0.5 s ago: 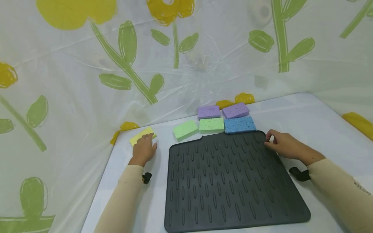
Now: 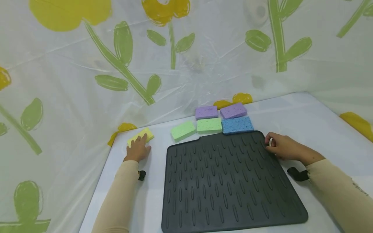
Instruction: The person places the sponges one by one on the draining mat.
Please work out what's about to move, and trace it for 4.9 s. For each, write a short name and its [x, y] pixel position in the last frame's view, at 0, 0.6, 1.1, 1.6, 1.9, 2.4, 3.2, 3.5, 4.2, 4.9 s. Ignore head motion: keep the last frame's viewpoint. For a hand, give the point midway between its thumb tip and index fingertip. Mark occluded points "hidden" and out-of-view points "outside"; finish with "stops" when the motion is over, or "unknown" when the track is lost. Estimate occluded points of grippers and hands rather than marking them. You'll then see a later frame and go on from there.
yellow sponge: [140, 137] [140, 137] [141, 137] [142, 137] [142, 138] [143, 141] [156, 140] [164, 139] [182, 146] [186, 150]
left hand: [146, 141] [145, 141] [144, 140] [142, 140] [142, 140] [141, 143] [154, 142] [162, 141] [180, 148] [184, 152]

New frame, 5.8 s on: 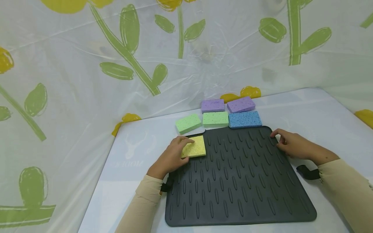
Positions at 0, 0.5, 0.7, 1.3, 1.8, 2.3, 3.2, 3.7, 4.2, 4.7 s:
left hand: [191, 150] [191, 151] [191, 152] [191, 152] [192, 151] [189, 142] [187, 129] stops

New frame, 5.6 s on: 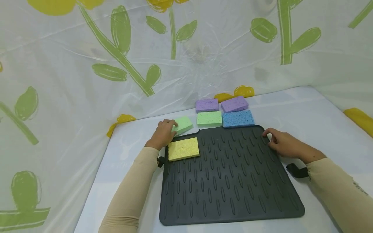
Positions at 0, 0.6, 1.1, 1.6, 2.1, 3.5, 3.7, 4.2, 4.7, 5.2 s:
green sponge: [181, 126] [178, 125] [178, 127] [175, 132] [179, 146] [187, 171] stops
left hand: [176, 130] [173, 129] [172, 132] [169, 140] [172, 152] [180, 176] [180, 177] [180, 180] [169, 153] [162, 138]

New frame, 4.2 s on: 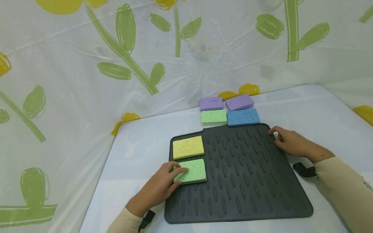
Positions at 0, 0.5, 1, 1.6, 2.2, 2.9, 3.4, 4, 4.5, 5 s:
left hand: [184, 178] [174, 151] [166, 137] [169, 142] stops
right hand: [271, 138] [271, 138] [271, 138] [271, 138] [271, 138] [271, 138] [263, 125] [243, 118] [238, 120] [239, 120]

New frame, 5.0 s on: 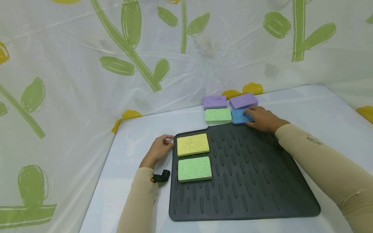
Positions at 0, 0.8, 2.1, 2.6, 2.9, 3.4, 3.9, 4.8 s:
blue sponge: [247, 115] [246, 116] [246, 111] [248, 114] [247, 119] [242, 125] [237, 131] [229, 136]
right hand: [244, 119] [244, 118] [246, 115] [248, 118] [246, 122] [241, 129] [235, 133] [227, 139]

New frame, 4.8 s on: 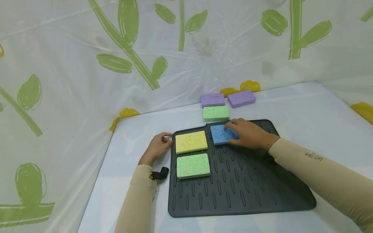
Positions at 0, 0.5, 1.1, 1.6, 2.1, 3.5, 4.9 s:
right hand: [225, 136] [221, 138] [220, 139] [220, 131] [222, 123] [218, 116] [223, 114]

